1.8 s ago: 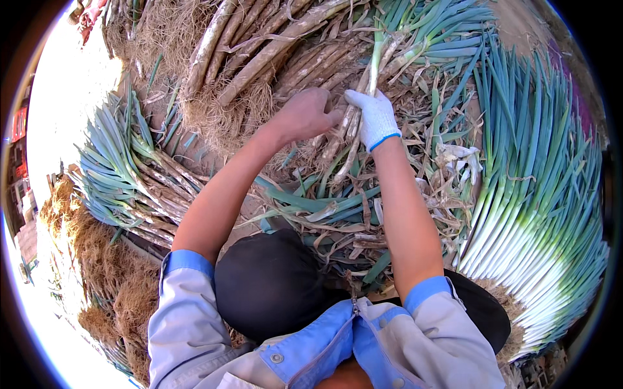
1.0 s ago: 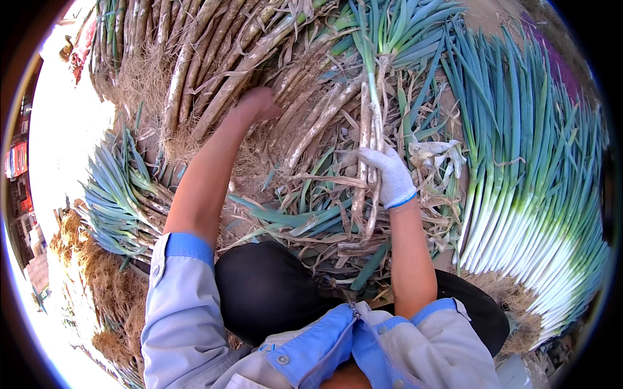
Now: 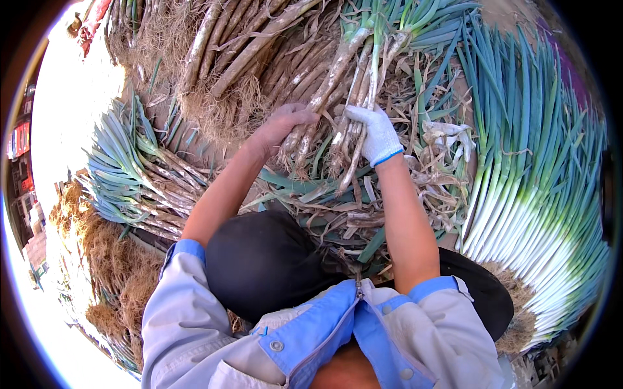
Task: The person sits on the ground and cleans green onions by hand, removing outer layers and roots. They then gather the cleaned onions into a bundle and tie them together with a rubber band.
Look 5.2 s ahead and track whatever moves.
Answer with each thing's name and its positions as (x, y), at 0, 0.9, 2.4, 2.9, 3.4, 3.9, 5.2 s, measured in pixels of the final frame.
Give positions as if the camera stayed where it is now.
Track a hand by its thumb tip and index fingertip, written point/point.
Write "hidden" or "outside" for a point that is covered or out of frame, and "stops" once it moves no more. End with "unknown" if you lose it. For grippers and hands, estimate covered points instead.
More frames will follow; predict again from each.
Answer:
handful of unpeeled green onions: (370, 78) (335, 98) hidden hidden hidden (149, 193) (160, 183)
left hand: (317, 113)/(318, 119) (315, 133)/(315, 130) (326, 355)/(321, 345) (178, 385)/(202, 384) (172, 367)/(188, 370) (173, 335)/(188, 339) (191, 228)/(204, 226)
right hand: (350, 108)/(346, 99) (317, 132)/(315, 134) unknown

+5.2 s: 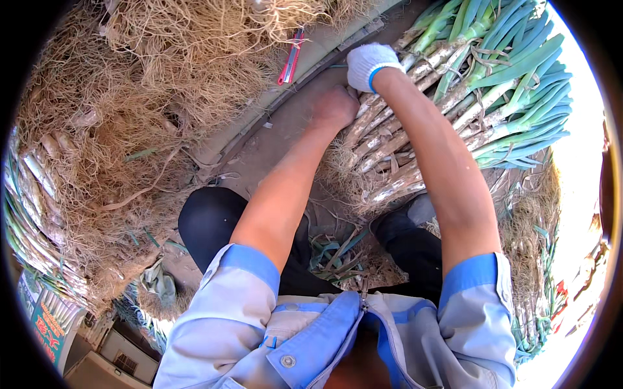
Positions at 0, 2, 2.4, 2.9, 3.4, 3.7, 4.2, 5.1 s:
green leaf strip tie: hidden (410, 67) (403, 34) (412, 24) (409, 37) (440, 69) (413, 76) (389, 84)
left hand: (355, 88)/(344, 96) (422, 65)/(407, 73) (406, 41)/(398, 51) (416, 26)/(410, 40) (419, 23)/(417, 27) (450, 73)/(446, 82) (381, 39)/(386, 46) (432, 118)/(422, 121)
right hand: (357, 71)/(359, 68) (447, 216)/(448, 211) (484, 202)/(485, 200) (494, 189)/(488, 185) (491, 194)/(486, 201) (469, 196)/(469, 189) (380, 13)/(386, 29) (384, 63)/(382, 62)

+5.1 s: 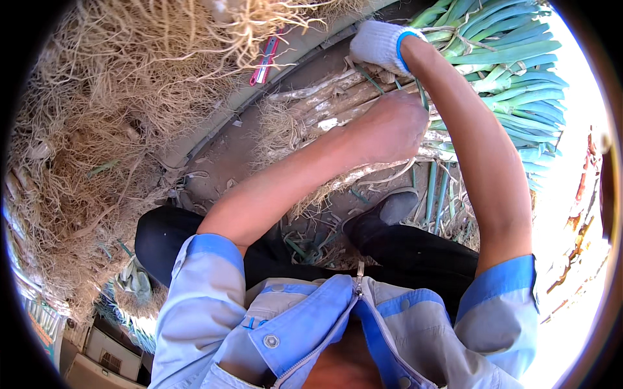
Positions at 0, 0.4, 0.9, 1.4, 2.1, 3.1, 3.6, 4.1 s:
green leaf strip tie: (375, 84) (384, 98) (395, 120) (365, 83) (382, 99) (395, 111) (375, 86) (374, 78)
left hand: (419, 127)/(408, 129) (442, 137)/(442, 125) (431, 102)/(421, 117) (417, 102)/(411, 113) (435, 121)/(427, 103) (434, 128)/(428, 128) (434, 134)/(432, 123) (434, 137)/(430, 133)
right hand: (372, 59)/(369, 58) (329, 87)/(339, 81) (328, 140)/(331, 135) (422, 111)/(417, 95) (403, 81)/(417, 83) (452, 51)/(461, 52) (381, 95)/(400, 88) (377, 93)/(386, 89)

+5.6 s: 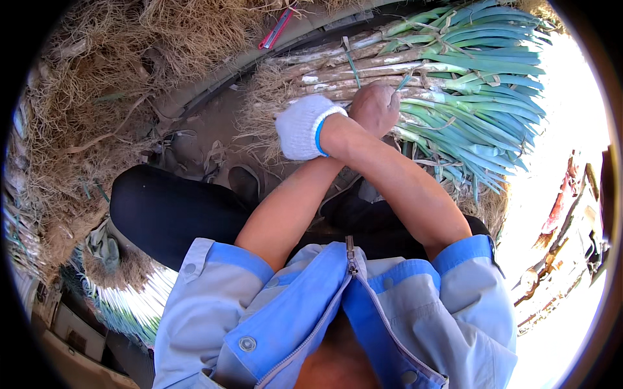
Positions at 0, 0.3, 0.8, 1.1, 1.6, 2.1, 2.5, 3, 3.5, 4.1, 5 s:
green leaf strip tie: (359, 85) (347, 65) (355, 81) (355, 83) (351, 76) (367, 118) (366, 107) (381, 103) (368, 96) (369, 96) (365, 87)
left hand: (400, 96)/(387, 105) (392, 95)/(380, 105) (394, 92)/(387, 103) (392, 91)/(386, 103) (390, 91)/(387, 102) (390, 82)/(390, 89) (376, 75)/(375, 84) (392, 123)/(380, 123) (391, 128)/(388, 124) (394, 130)/(392, 127) (397, 128)/(394, 124)
right hand: (289, 141)/(298, 137) (283, 96)/(292, 72) (322, 144)/(338, 133) (315, 137)/(328, 135) (342, 122)/(336, 122) (372, 130)/(376, 124) (394, 111)/(393, 112) (402, 100)/(403, 97) (372, 69)/(377, 69) (366, 57)/(370, 49) (365, 69)/(361, 61)

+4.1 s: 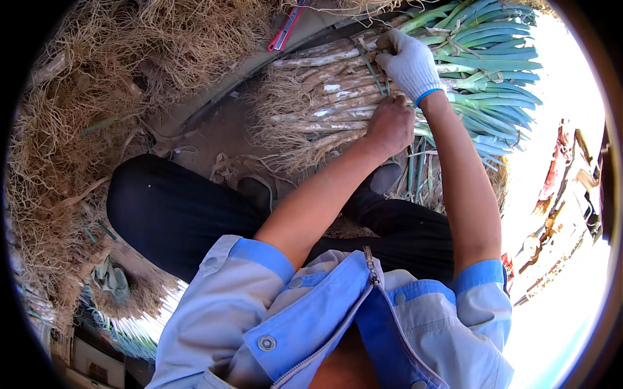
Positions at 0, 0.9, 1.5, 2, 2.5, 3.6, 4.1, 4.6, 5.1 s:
green leaf strip tie: (383, 91) (376, 82) (370, 69) (370, 70) (366, 59) (379, 98) (386, 102) (383, 104) (380, 82)
left hand: (407, 123)/(404, 120) (409, 120)/(405, 116) (412, 122)/(412, 112) (411, 124)/(409, 118) (414, 122)/(416, 106) (364, 74)/(369, 90) (399, 84)/(383, 92) (387, 98)/(366, 95) (384, 93)/(363, 97)
right hand: (381, 54)/(382, 44) (379, 66)/(372, 56) (378, 62)/(376, 53) (374, 70)/(370, 54) (370, 66)/(370, 57) (416, 118)/(420, 114) (414, 103)/(417, 90) (412, 79)/(407, 64) (433, 75)/(433, 44)

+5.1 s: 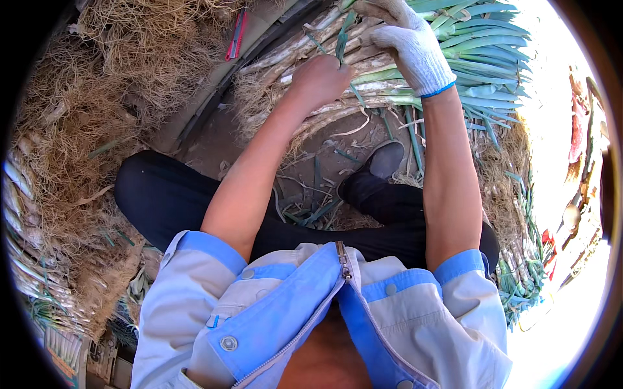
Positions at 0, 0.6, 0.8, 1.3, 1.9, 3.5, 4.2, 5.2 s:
large bundle of green onions: (372, 58) (372, 58) (372, 58) (372, 58) (372, 58) (372, 47) (337, 64) (356, 54)
green leaf strip tie: (343, 60) (332, 65) (331, 65) (330, 66) (334, 73) (317, 50) (315, 84) (326, 80)
left hand: (348, 69)/(332, 79) (340, 66)/(332, 79) (333, 68)/(325, 73) (332, 75)/(328, 69) (330, 81)/(328, 70) (356, 111)/(358, 105) outside outside
right hand: (371, 30)/(363, 1) (349, 77)/(348, 72) (346, 79)/(342, 74) (345, 71)/(342, 64) (353, 70)/(346, 63) (336, 53)/(330, 44) (416, 149)/(406, 149) (471, 102)/(473, 100)

